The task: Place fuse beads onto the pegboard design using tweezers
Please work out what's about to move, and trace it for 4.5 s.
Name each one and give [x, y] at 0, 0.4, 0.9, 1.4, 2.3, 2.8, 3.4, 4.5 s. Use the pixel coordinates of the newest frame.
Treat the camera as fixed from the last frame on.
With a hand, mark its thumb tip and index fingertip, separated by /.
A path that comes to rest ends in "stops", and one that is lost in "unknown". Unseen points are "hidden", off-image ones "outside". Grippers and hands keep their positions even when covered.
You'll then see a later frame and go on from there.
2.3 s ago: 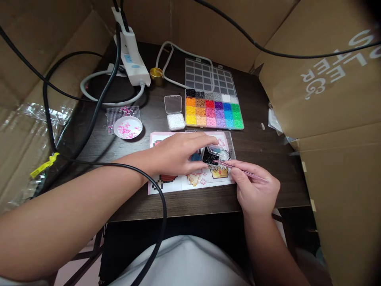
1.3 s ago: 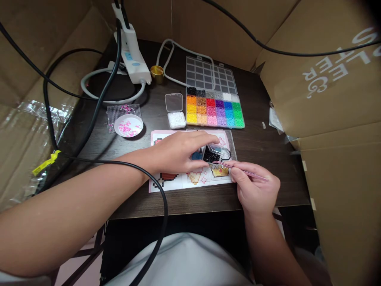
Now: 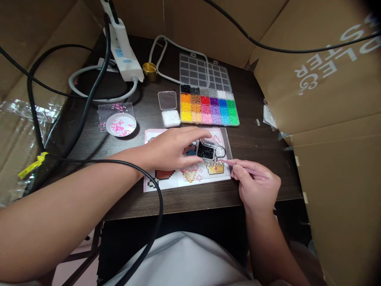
pink tweezers: [245, 168] [243, 168] [243, 168] [247, 167] [250, 166] [251, 165] [251, 165] [237, 168]
right hand: [233, 165]/[232, 163] [231, 164]/[230, 161] [231, 165]/[229, 161] [235, 163]/[236, 160] [240, 160]/[241, 157] [241, 161]/[244, 156] [242, 161]/[244, 158] [225, 165]/[224, 160]

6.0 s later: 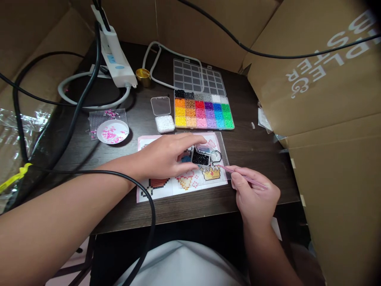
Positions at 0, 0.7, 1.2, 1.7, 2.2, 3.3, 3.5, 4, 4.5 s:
pink tweezers: [243, 176] [238, 176] [240, 176] [235, 178] [234, 177] [236, 179] [236, 179] [238, 180] [246, 178]
right hand: [232, 172]/[232, 169] [227, 172]/[226, 168] [230, 171]/[228, 168] [222, 174]/[222, 171] [222, 173]/[220, 170] [223, 174]/[220, 172] [222, 174]/[221, 171] [224, 174]/[224, 172] [235, 173]/[236, 171]

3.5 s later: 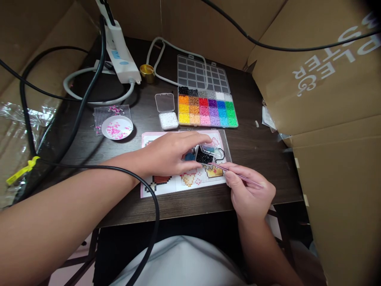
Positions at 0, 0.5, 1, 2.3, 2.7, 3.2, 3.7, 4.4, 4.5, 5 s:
small clear box of black beads: [205, 156] [205, 156] [205, 156] [205, 155] [205, 152] [204, 148] [203, 146] [198, 133] [196, 130] [193, 123]
pink tweezers: [239, 176] [242, 177] [250, 175] [245, 173] [251, 171] [257, 167] [250, 171] [253, 163] [267, 151] [274, 101]
left hand: [200, 165]/[211, 146] [200, 165]/[212, 146] [199, 165]/[211, 144] [200, 163]/[212, 144] [200, 161]/[210, 140] [200, 157]/[208, 137] [200, 155]/[206, 135] [192, 145]/[201, 111] [190, 143]/[196, 101] [190, 140]/[189, 92]
right hand: [226, 171]/[224, 168] [227, 171]/[227, 169] [239, 171]/[239, 168] [233, 169]/[232, 166] [242, 167]/[242, 164] [254, 165]/[253, 163] [240, 167]/[238, 164] [252, 160]/[249, 158] [263, 147]/[261, 144] [287, 81]/[272, 85]

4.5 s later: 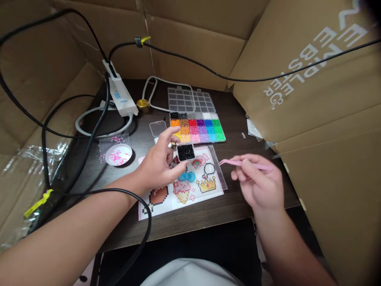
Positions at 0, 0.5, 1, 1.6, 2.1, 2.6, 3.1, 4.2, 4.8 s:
pink tweezers: [246, 164] [246, 121] [244, 132] [246, 131] [244, 133] [242, 130] [243, 131] [245, 126] [249, 120]
left hand: [183, 162]/[182, 129] [183, 159]/[176, 123] [185, 162]/[174, 125] [186, 162]/[175, 125] [186, 163]/[176, 125] stops
right hand: [242, 161]/[241, 158] [251, 107]/[243, 109] [241, 115]/[239, 117] [242, 115]/[239, 117] [239, 118]/[239, 116] [240, 120]/[240, 117] [238, 118]/[241, 115] [249, 113]/[243, 113] [257, 109]/[251, 112]

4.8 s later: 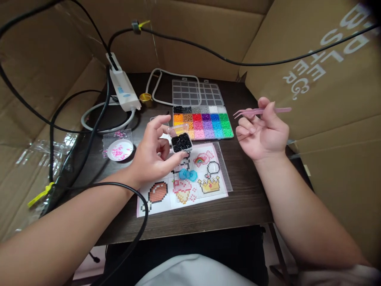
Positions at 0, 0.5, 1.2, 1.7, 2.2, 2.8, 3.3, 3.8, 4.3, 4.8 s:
small clear box of black beads: [181, 141] [181, 142] [180, 140] [167, 127] [162, 127] [156, 126] [170, 128] [138, 159] [141, 142] [142, 144]
pink tweezers: [261, 112] [268, 106] [263, 98] [226, 127] [220, 157] [216, 163] [222, 161] [226, 158] stops
left hand: [183, 157]/[175, 120] [184, 157]/[174, 120] [182, 154]/[173, 117] [173, 141]/[152, 110] [171, 142]/[144, 111] [166, 143]/[132, 112] [177, 145]/[152, 99] [143, 168]/[114, 140] [144, 151]/[121, 127] [143, 153]/[126, 126]
right hand: [271, 97]/[263, 102] [271, 101]/[274, 95] [288, 106]/[261, 87] [219, 162]/[214, 121] [211, 207]/[213, 153] [199, 199]/[209, 157] [200, 202]/[214, 156] [204, 197]/[222, 150] stops

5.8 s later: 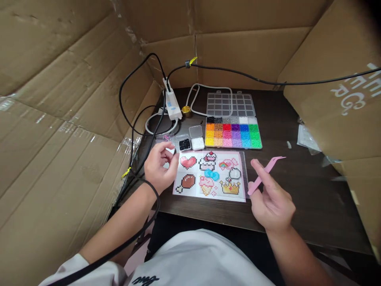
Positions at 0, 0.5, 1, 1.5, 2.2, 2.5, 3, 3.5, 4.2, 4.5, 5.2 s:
pink tweezers: [264, 175] [272, 182] [274, 172] [273, 168] [281, 145] [278, 144] [289, 145] [288, 141] [286, 142] [286, 140] [277, 137]
left hand: [177, 156]/[171, 146] [180, 174]/[169, 188] [187, 157]/[173, 171] [205, 150]/[191, 158] [204, 153]/[188, 160] [202, 168]/[187, 154] [202, 177]/[190, 158] [197, 150]/[186, 162] [197, 130]/[187, 166] [191, 127]/[188, 162] [187, 122]/[187, 155]
right hand: [251, 185]/[258, 167] [257, 180]/[259, 169] [265, 173]/[266, 161] [265, 169]/[268, 158] [271, 141]/[279, 142] [273, 141]/[280, 139] [290, 130]/[287, 134] [300, 125]/[287, 133] [291, 124]/[277, 131] [291, 123]/[277, 127] [282, 121]/[272, 126]

